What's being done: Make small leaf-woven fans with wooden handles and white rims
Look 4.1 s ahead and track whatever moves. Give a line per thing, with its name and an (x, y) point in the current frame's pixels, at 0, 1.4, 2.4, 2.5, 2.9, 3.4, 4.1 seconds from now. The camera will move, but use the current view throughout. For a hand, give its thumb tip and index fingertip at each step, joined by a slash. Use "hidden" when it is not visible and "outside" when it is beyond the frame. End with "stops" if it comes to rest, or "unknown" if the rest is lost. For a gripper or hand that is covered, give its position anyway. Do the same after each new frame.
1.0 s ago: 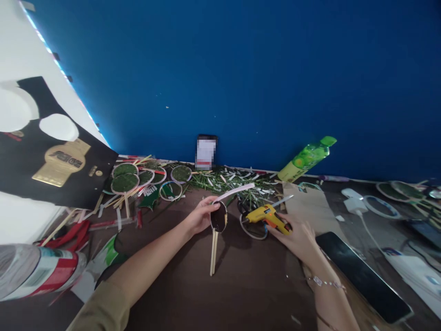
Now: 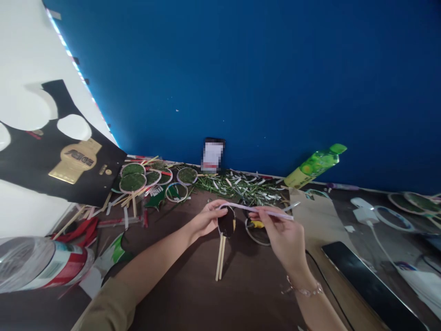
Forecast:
white rim strip: (254, 210) (247, 223) (239, 230) (238, 230) (237, 231) (237, 231) (231, 233)
right hand: (260, 210)/(255, 210) (250, 226)/(245, 225) (244, 239)/(237, 233) (242, 240)/(234, 232) (241, 244)/(230, 232) (243, 247)/(232, 234) (236, 252)/(225, 239)

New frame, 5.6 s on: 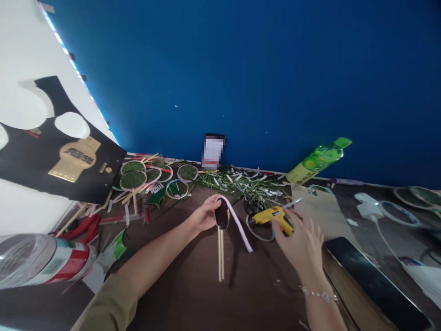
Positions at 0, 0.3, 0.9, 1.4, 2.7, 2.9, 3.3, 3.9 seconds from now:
small round fan with wooden handle: (221, 222) (224, 222) (226, 223) (228, 224) (234, 224) (241, 223) (238, 226) (219, 225)
white rim strip: (237, 220) (245, 217) (237, 222) (242, 222) (251, 225) (260, 224) (253, 224) (241, 215)
left hand: (221, 202)/(220, 200) (225, 203)/(223, 201) (225, 205)/(223, 200) (228, 207)/(225, 200) (228, 201)/(230, 194) (216, 193)/(213, 199) (236, 211)/(240, 200) (225, 208)/(226, 208)
right hand: (275, 218)/(283, 208) (256, 225)/(260, 213) (240, 234)/(234, 228) (243, 230)/(240, 226) (247, 225)/(247, 221) (255, 223)/(254, 220) (251, 222)/(247, 221) (244, 231)/(252, 212)

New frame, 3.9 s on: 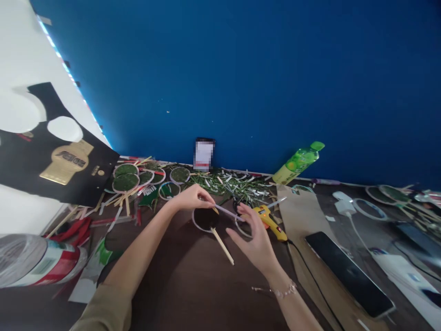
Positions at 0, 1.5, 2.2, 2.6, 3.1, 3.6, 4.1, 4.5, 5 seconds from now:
yellow hot glue gun: (263, 213) (262, 215) (244, 211) stops
white rim strip: (228, 212) (223, 210) (223, 215) (225, 214) (225, 213) (223, 210) (221, 207) (220, 206) (218, 204)
left hand: (214, 207)/(215, 206) (206, 204)/(208, 201) (209, 208)/(212, 202) (209, 209)/(212, 202) (209, 209)/(213, 203) (208, 209)/(211, 202) (207, 207)/(210, 201) (206, 205)/(208, 200) (205, 204)/(206, 198)
right hand: (230, 227)/(238, 209) (260, 225)/(268, 219) (240, 222)/(247, 217) (237, 221)/(243, 217) (237, 220)/(242, 217) (238, 221)/(243, 217) stops

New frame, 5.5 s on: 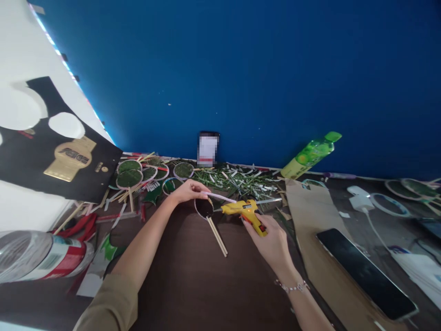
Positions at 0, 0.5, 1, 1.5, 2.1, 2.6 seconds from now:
yellow hot glue gun: (247, 210) (245, 211) (243, 212) (256, 208) (268, 209) (268, 209)
right hand: (247, 221)/(251, 214) (247, 222)/(250, 215) (246, 223)/(248, 216) (252, 218)/(263, 210) (236, 212)/(237, 197) (236, 213)/(233, 214)

